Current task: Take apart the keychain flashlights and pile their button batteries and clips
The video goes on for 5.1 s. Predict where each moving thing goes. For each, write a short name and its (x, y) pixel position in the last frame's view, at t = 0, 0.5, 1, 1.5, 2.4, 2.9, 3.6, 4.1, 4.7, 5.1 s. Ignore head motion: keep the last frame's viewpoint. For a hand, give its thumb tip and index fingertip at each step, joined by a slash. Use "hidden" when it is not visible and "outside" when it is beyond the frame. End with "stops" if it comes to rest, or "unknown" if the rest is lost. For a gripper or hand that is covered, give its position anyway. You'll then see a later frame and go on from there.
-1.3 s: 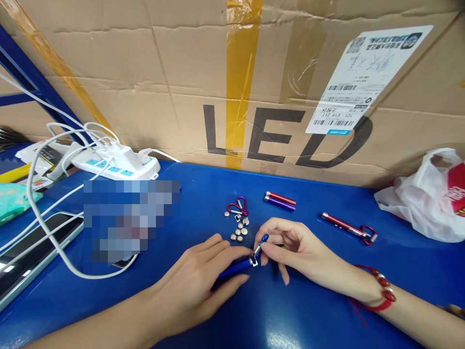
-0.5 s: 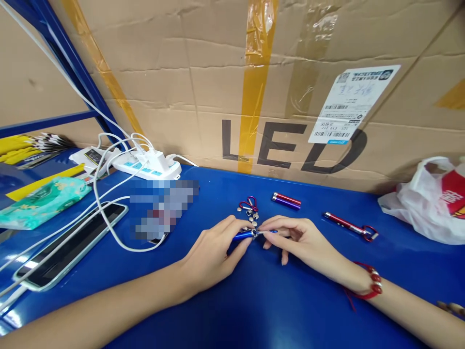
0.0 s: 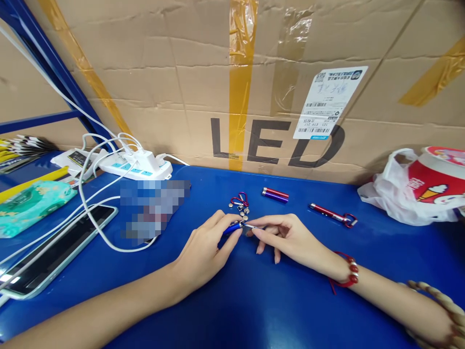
blue flashlight body: (232, 229) (233, 231) (227, 237) (229, 248) (228, 249) stops
blue carabiner clip: (253, 226) (254, 229) (250, 231) (250, 253) (250, 249) stops
silver flashlight end cap: (243, 224) (243, 228) (237, 233) hidden hidden hidden hidden hidden hidden hidden
left hand: (237, 231)/(243, 222) (237, 233)/(248, 222) (238, 233)/(244, 236) (242, 243)/(240, 254) stops
right hand: (250, 231)/(241, 226) (250, 233)/(245, 230) (249, 235)/(242, 228) (274, 191)/(297, 216) (270, 193)/(281, 214) (267, 200)/(275, 217) (262, 206)/(259, 218) (261, 210)/(251, 210) (260, 213)/(251, 212) (260, 214)/(251, 212)

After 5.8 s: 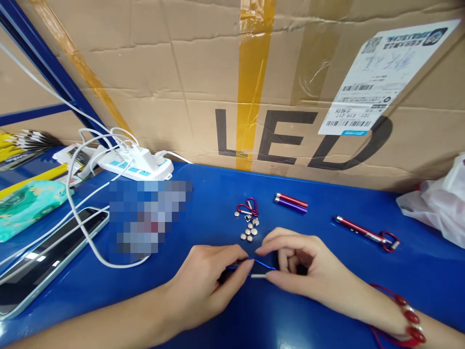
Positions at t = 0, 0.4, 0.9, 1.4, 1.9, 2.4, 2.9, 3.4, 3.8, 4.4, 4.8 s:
blue flashlight body: (229, 270) (230, 269) (229, 272) (229, 273) (229, 275) (232, 277) (236, 275) (238, 276) (239, 273) (245, 285) (244, 285)
blue carabiner clip: (263, 269) (265, 268) (266, 262) (263, 273) (259, 280) (264, 281) (263, 252) (262, 251) (262, 249) (264, 243) (265, 232)
silver flashlight end cap: hidden hidden hidden hidden hidden hidden (253, 259) (257, 260) (256, 259) (266, 272) (264, 271)
left hand: (248, 263)/(247, 277) (249, 264)/(249, 273) (252, 266)/(244, 278) (249, 263)/(242, 279) (251, 266)/(237, 285) (254, 272)/(244, 286) (251, 271)/(257, 267) (253, 273)/(255, 264) (253, 270)/(250, 266) (259, 280)/(246, 280) (260, 284)/(246, 289)
right hand: (263, 274)/(255, 259) (259, 278)/(250, 262) (259, 267)/(252, 259) (257, 280)/(247, 265) (258, 289)/(262, 291) (260, 281)/(263, 295) (267, 257)/(262, 262) (268, 257)/(261, 264) (266, 257)/(261, 264) (266, 251)/(259, 259) (267, 242)/(256, 241)

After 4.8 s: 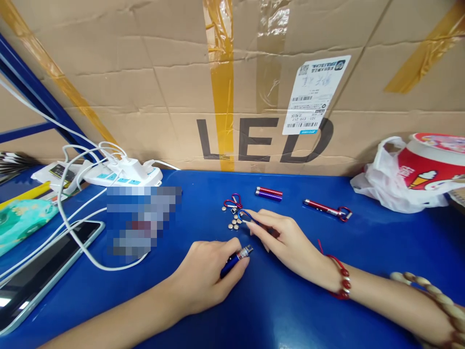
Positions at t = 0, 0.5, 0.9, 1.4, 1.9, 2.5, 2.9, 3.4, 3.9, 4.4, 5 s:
blue flashlight body: (232, 263) (232, 264) (233, 267) (233, 266) (233, 266) (229, 245) (230, 246) (231, 245) (216, 233) (217, 225) (239, 232)
blue carabiner clip: (245, 216) (256, 204) (252, 205) (251, 209) (251, 209) (239, 200) (243, 196) stops
silver flashlight end cap: (248, 249) (249, 249) (246, 249) (240, 248) (241, 247) (234, 228) (236, 229) (236, 231) (239, 221) (242, 225) (245, 221)
left hand: (245, 259)/(234, 267) (245, 259)/(235, 266) (245, 261)/(236, 268) (245, 263)/(237, 267) (243, 263)/(236, 267) (237, 242)/(237, 246) (239, 245)/(241, 241) (237, 244)/(237, 247) (229, 228)/(231, 226) (217, 223)/(230, 212) (230, 237)/(251, 225)
right hand: (247, 224)/(240, 226) (255, 205)/(253, 204) (254, 206)/(247, 203) (251, 207)/(246, 204) (250, 207)/(245, 205) (244, 217)/(238, 197) (243, 228)/(236, 227) (239, 231)/(237, 241) (244, 224)/(239, 223) (247, 224)/(241, 224) (241, 235)/(237, 226)

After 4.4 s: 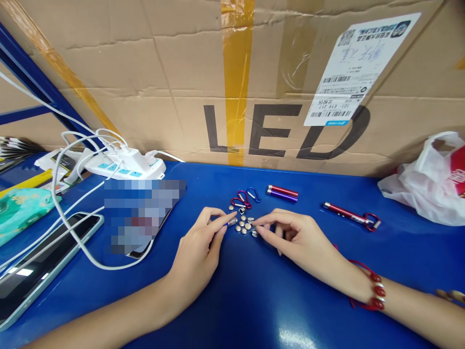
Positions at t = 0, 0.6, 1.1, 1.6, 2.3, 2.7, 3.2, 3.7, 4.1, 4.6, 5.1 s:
blue flashlight body: (224, 227) (250, 241) (251, 242) (294, 192) (296, 180) (290, 199) (283, 197) (281, 200) (284, 198) stops
left hand: (224, 225)/(238, 213) (240, 246)/(265, 234) (241, 243)/(261, 233) (238, 239)/(251, 223) (236, 240)/(251, 229) (236, 240)/(253, 229) (237, 241)/(252, 229) (236, 240)/(249, 232) (237, 241)/(252, 231) (237, 240)/(252, 232) (237, 240)/(252, 235)
right hand: (258, 229)/(251, 227) (253, 243)/(247, 232) (255, 247)/(251, 241) (297, 184)/(281, 183) (297, 185)/(288, 174) (287, 205)/(277, 192) (281, 205)/(273, 193) (275, 206)/(282, 215) (287, 206)/(272, 203) (283, 202)/(270, 192) (282, 198)/(270, 189)

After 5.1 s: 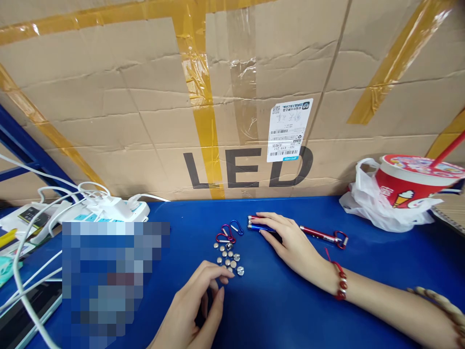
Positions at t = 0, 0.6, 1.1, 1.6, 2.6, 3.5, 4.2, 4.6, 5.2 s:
left hand: (220, 285)/(234, 276) (221, 287)/(234, 279) (218, 288)/(235, 265) (222, 298)/(235, 261) (224, 297)/(239, 261) (225, 303)/(241, 266) stops
right hand: (261, 230)/(250, 221) (262, 229)/(248, 222) (259, 260)/(235, 250) (258, 284)/(232, 270) (262, 300)/(233, 275) (266, 297)/(238, 277) (262, 290)/(241, 278) stops

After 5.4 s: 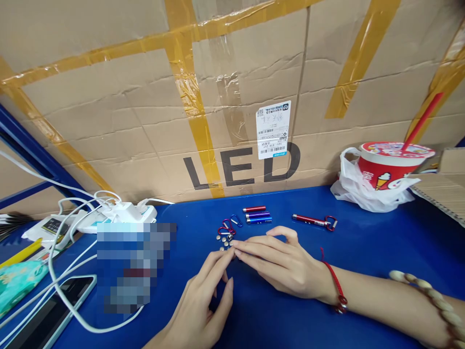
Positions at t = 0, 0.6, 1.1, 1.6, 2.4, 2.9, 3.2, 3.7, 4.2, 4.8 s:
left hand: (228, 281)/(239, 247) (227, 280)/(239, 248) (227, 278)/(239, 248) (228, 279)/(240, 248) (230, 305)/(252, 289) (231, 294)/(250, 273) (227, 289)/(240, 257) (232, 295)/(253, 265) stops
right hand: (254, 259)/(237, 254) (254, 260)/(238, 254) (254, 262)/(238, 256) (256, 258)/(238, 255) (261, 302)/(244, 315) (262, 279)/(245, 290) (257, 282)/(244, 285) stops

